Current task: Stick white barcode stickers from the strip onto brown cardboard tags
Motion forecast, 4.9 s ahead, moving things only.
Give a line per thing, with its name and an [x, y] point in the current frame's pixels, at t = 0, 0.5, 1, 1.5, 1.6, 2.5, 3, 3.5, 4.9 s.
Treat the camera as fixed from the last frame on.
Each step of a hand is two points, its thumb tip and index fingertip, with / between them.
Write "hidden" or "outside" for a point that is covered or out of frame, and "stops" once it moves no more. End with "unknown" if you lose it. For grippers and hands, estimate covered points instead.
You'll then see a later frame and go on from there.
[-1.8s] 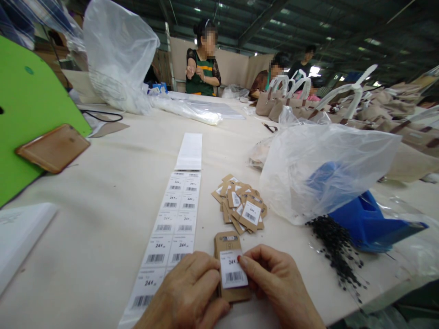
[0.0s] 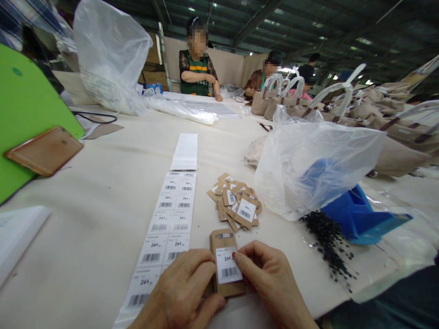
white barcode sticker: [228, 264] [228, 264] [221, 257] [226, 273] [226, 273] [226, 273] [234, 269] [244, 209] [244, 209]
brown cardboard tag: [227, 262] [227, 262] [227, 262] [227, 262] [227, 262] [227, 264] [233, 264] [243, 209] [243, 209]
left hand: [213, 286]/[223, 274] [226, 296]/[233, 272] [224, 292]/[234, 284] [221, 291]/[231, 291] [221, 290]/[231, 288] [218, 292]/[227, 295] [218, 294]/[232, 285] [217, 295]/[229, 289] outside
right hand: [234, 251]/[236, 266] [234, 256]/[237, 263] [236, 279]/[224, 256] [236, 272]/[227, 250] [239, 276]/[233, 252] [232, 239]/[234, 248] [232, 238]/[239, 248] [267, 201]/[261, 209] outside

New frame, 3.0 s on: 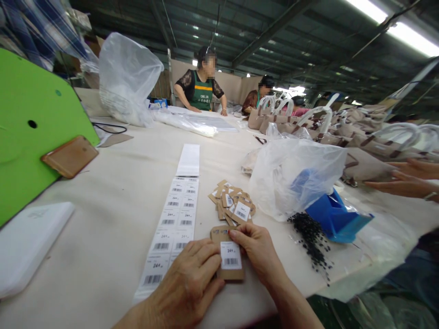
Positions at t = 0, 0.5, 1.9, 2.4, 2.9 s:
white barcode sticker strip: [178, 218] [178, 218] [178, 218] [178, 218] [183, 245]
white barcode sticker: [231, 255] [240, 208] stops
brown cardboard tag: [230, 253] [239, 208] stops
left hand: [218, 274]/[230, 265] [218, 274]/[227, 268] outside/[133, 303] outside/[133, 321] outside
right hand: [230, 231]/[236, 240] [258, 200]/[255, 209] outside/[190, 311] outside/[191, 308] outside/[191, 323]

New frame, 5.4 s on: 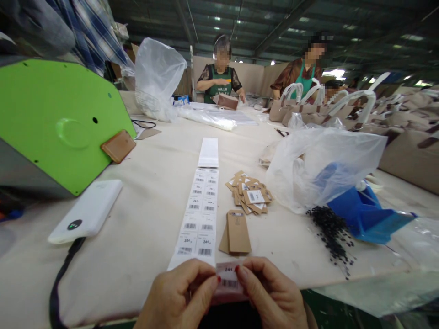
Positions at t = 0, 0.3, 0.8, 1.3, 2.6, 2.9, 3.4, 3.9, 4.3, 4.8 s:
white barcode sticker: [229, 278] [251, 232] [242, 229] [239, 229] stops
left hand: [214, 277]/[215, 281] [216, 237]/[227, 231] [223, 234]/[234, 232] [225, 236]/[236, 235] [226, 237]/[235, 237] [226, 238]/[236, 236] [225, 236]/[236, 231] [225, 236]/[235, 233] [227, 237]/[236, 236] [228, 239]/[236, 238]

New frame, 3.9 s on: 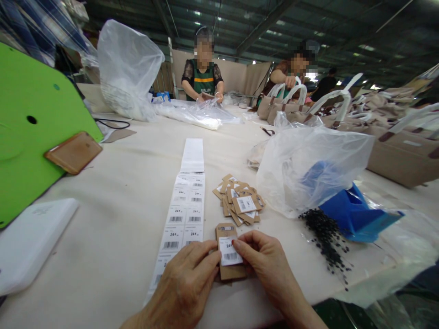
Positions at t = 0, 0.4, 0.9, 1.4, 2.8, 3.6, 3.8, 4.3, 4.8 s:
white barcode sticker: [230, 250] [228, 252] [227, 252] [223, 257] [229, 254] [234, 249] [235, 250] [235, 247] [247, 234]
brown cardboard tag: [229, 251] [229, 251] [229, 251] [229, 251] [229, 251] [233, 248] [233, 249] [234, 247] [247, 234]
left hand: [213, 264]/[226, 256] [215, 264]/[226, 259] [217, 265]/[227, 262] [216, 266]/[224, 266] [215, 268]/[226, 268] [210, 267]/[222, 261] [212, 269]/[226, 256] [212, 268]/[225, 248] [215, 271]/[225, 255]
right hand: [232, 240]/[236, 249] [234, 244]/[235, 253] [235, 246]/[235, 250] [235, 251]/[221, 238] [253, 283]/[233, 267] [239, 266]/[245, 263] [242, 264]/[247, 263] [240, 259]/[248, 264] [251, 240]/[258, 252]

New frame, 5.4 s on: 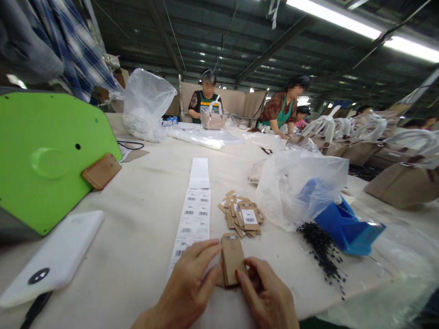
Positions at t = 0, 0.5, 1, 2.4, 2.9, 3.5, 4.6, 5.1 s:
white barcode sticker strip: [194, 222] [194, 222] [196, 249] [195, 236] stops
white barcode sticker: [180, 251] [180, 251] [180, 251] [214, 297] [221, 311] [238, 301] hidden hidden
left hand: [211, 263]/[217, 247] [187, 241]/[178, 227] [201, 327]/[209, 296] [171, 313]/[171, 287] [217, 305]/outside [224, 304]/[229, 314] unknown
right hand: [243, 272]/[243, 267] [247, 271]/[248, 263] [226, 311]/[217, 293] [221, 315]/[218, 311] outside/[236, 324] [249, 289]/[247, 299] unknown

